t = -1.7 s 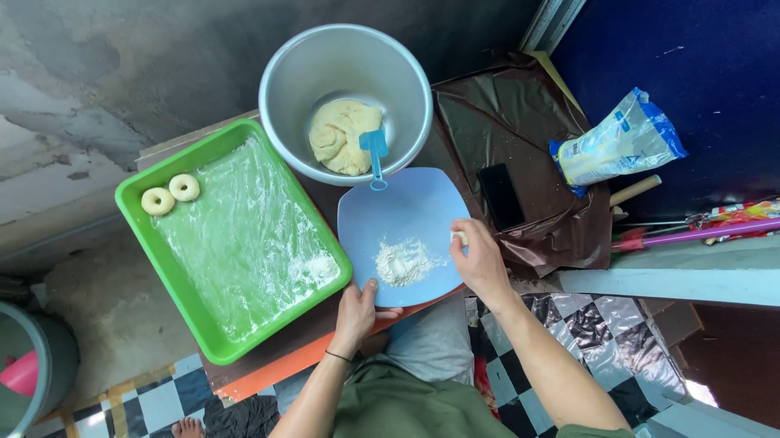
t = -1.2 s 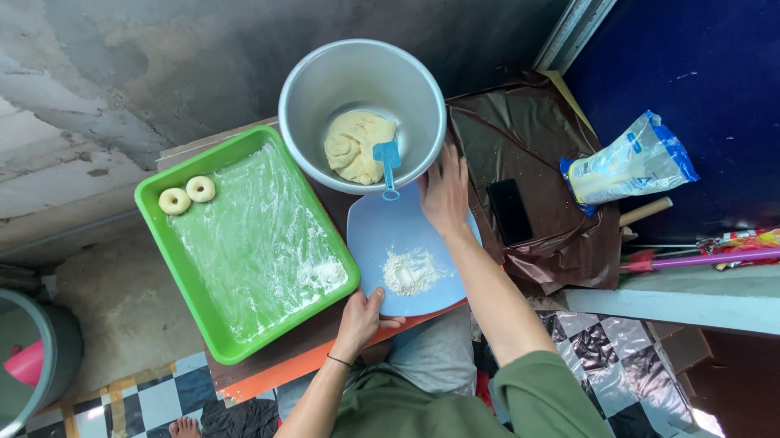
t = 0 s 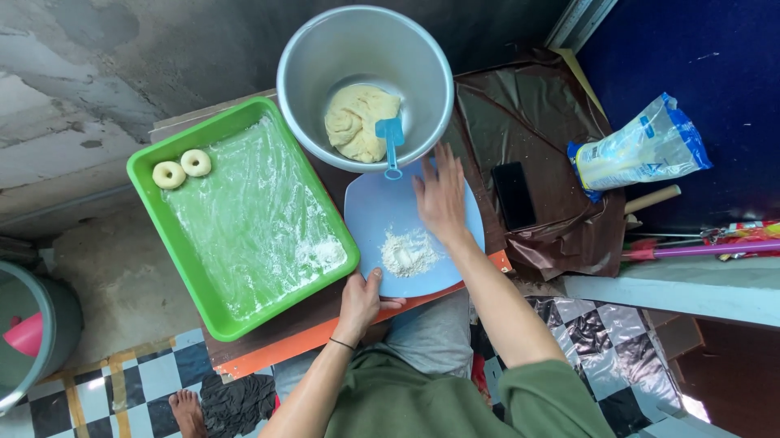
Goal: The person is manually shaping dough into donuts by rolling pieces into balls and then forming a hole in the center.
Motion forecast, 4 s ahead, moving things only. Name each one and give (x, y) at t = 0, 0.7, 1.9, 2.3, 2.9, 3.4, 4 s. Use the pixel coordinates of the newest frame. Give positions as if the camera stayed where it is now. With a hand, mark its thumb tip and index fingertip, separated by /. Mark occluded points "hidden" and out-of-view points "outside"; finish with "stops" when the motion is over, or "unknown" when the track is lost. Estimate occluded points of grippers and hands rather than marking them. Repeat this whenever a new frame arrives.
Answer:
small piece of dough: hidden (423, 261) (414, 273) (415, 264) (419, 270) (424, 255) (429, 243)
left hand: (377, 271)/(379, 277) (389, 304)/(386, 274) (420, 277)/(416, 254) (397, 254)/(405, 253) (418, 277)/(416, 252) (412, 273)/(404, 252) (419, 276)/(435, 262)
right hand: (415, 175)/(422, 153) (444, 251)/(433, 241) (428, 266)/(420, 255) (434, 260)/(434, 237) (427, 272)/(411, 266) (442, 259)/(446, 238) (438, 260)/(429, 249)

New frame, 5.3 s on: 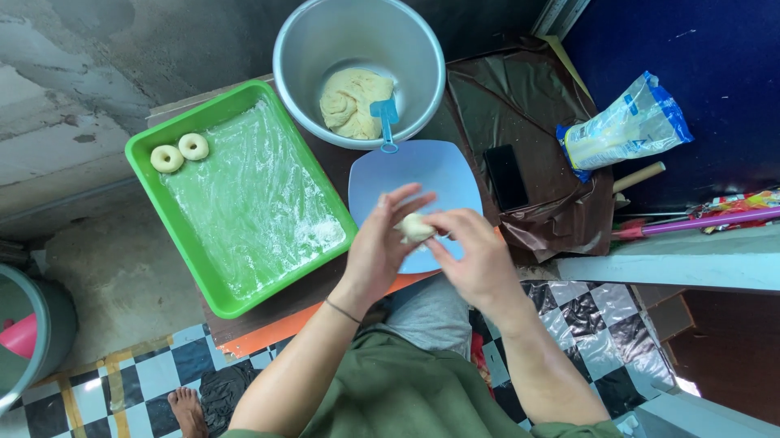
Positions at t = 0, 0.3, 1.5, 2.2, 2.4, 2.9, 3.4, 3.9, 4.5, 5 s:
small piece of dough: (416, 227) (398, 233) (408, 231) (400, 226) (398, 226) (401, 226) (407, 232) (395, 232) stops
left hand: (383, 196)/(417, 187) (376, 194)/(413, 197) (387, 191)/(427, 195) (377, 190)/(416, 187) (378, 189)/(414, 190) (382, 193)/(414, 196) (386, 200)/(419, 199) stops
right hand: (424, 238)/(421, 217) (430, 239)/(430, 220) (413, 238)/(406, 225) (406, 232)/(396, 222) (395, 237)/(394, 218) (405, 234)/(398, 227) (414, 232)/(405, 227) (402, 237)/(390, 234) (410, 238)/(398, 221) (409, 230)/(406, 220)

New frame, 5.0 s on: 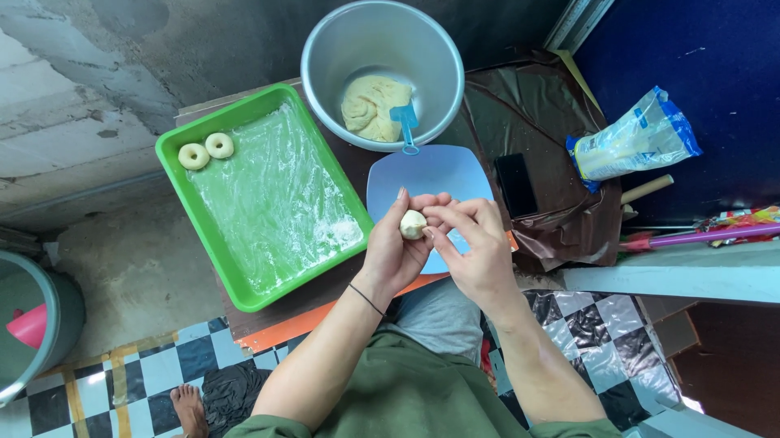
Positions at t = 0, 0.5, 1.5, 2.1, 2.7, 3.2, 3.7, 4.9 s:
small piece of dough: (413, 225) (411, 227) (401, 222) (402, 220) (413, 220) (409, 237) (426, 247) (441, 254)
left hand: (401, 192)/(433, 199) (396, 194)/(432, 203) (383, 190)/(420, 194) (380, 192)/(418, 196) (384, 192)/(427, 185) (405, 205)/(421, 181) (407, 196)/(454, 182) (444, 222)/(461, 177)
right hand: (425, 223)/(423, 213) (419, 229)/(417, 225) (430, 223)/(428, 200) (395, 260)/(397, 211) (402, 241)/(414, 198) (437, 228)/(438, 183) (420, 257)/(404, 192) (516, 246)/(495, 178)

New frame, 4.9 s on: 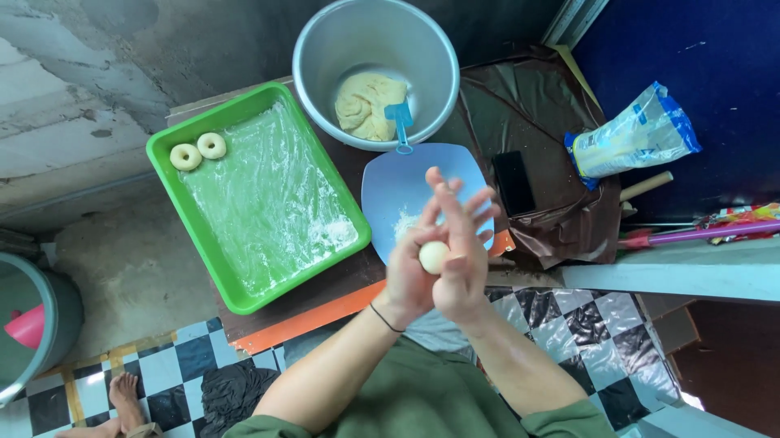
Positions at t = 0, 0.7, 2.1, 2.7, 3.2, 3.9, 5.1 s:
small piece of dough: (434, 257) (305, 238) hidden hidden (415, 264) (422, 264) hidden
left hand: (438, 223)/(455, 177) (280, 210)/(297, 202) (377, 206)/(425, 184) (396, 233)/(446, 205) (392, 208)/(433, 184) (399, 205)/(464, 199) (384, 211)/(425, 191)
right hand: (508, 249)/(488, 179) (352, 257)/(343, 240) (372, 281)/(374, 213) (371, 287)/(380, 219) (385, 277)/(388, 208) (422, 269)/(404, 224) (380, 276)/(385, 215)

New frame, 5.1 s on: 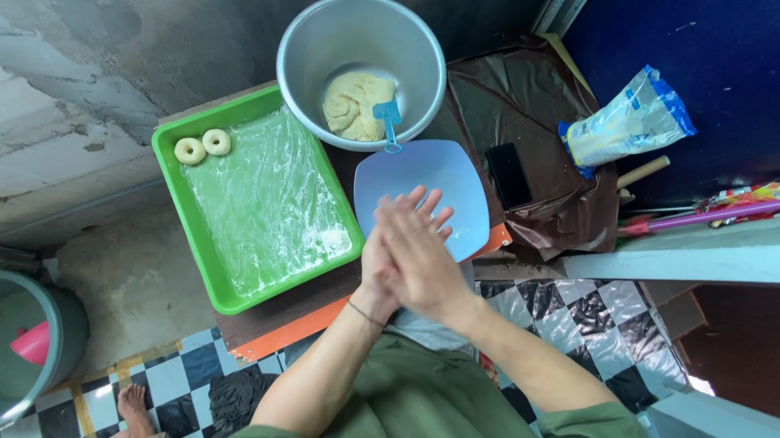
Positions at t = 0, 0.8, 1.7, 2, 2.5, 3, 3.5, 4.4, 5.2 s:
left hand: (377, 208)/(418, 187) (371, 217)/(428, 201) (373, 215)/(405, 189) (379, 221)/(429, 208) (360, 213)/(411, 187) (369, 220)/(429, 213) (365, 211)/(439, 196) (380, 243)/(433, 211) (373, 215)/(418, 187)
right hand: (373, 273)/(376, 212) (356, 286)/(359, 224) (364, 270)/(369, 211) (369, 262)/(380, 203) (358, 283)/(361, 218) (351, 303)/(351, 235) (355, 296)/(357, 224) (355, 300)/(371, 213) (340, 320)/(337, 233)

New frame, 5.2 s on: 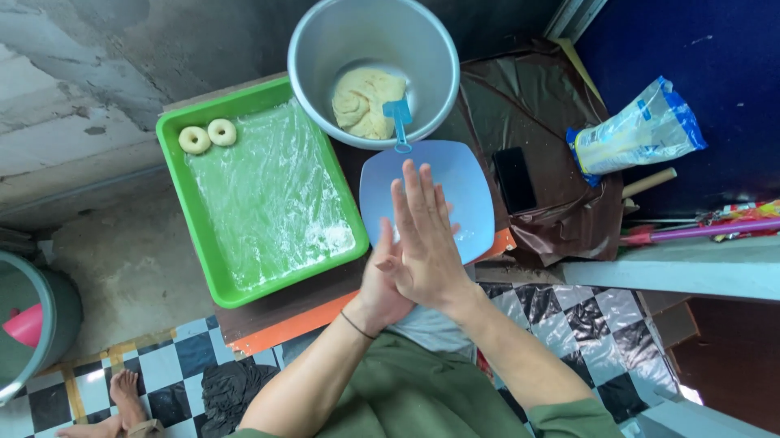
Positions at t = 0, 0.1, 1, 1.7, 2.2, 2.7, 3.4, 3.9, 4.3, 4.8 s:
small piece of dough: hidden hidden hidden hidden (436, 258) (433, 265) (447, 259) (438, 265) (455, 255) (438, 263)
left hand: (379, 214)/(424, 187) (371, 242)/(397, 210) (390, 230)/(444, 197) (403, 241)/(433, 230) (451, 224)/(460, 229) (431, 237)/(452, 210) (426, 228)/(450, 201) (438, 233)/(449, 196) (450, 238)/(457, 198) (441, 227)/(440, 184)
right hand: (344, 319)/(344, 231) (337, 322)/(342, 230) (389, 278)/(404, 194) (368, 307)/(368, 224) (418, 285)/(464, 193) (420, 297)/(452, 209) (490, 294)/(492, 184) (458, 305)/(463, 205) (500, 291)/(508, 186) (456, 310)/(464, 211)

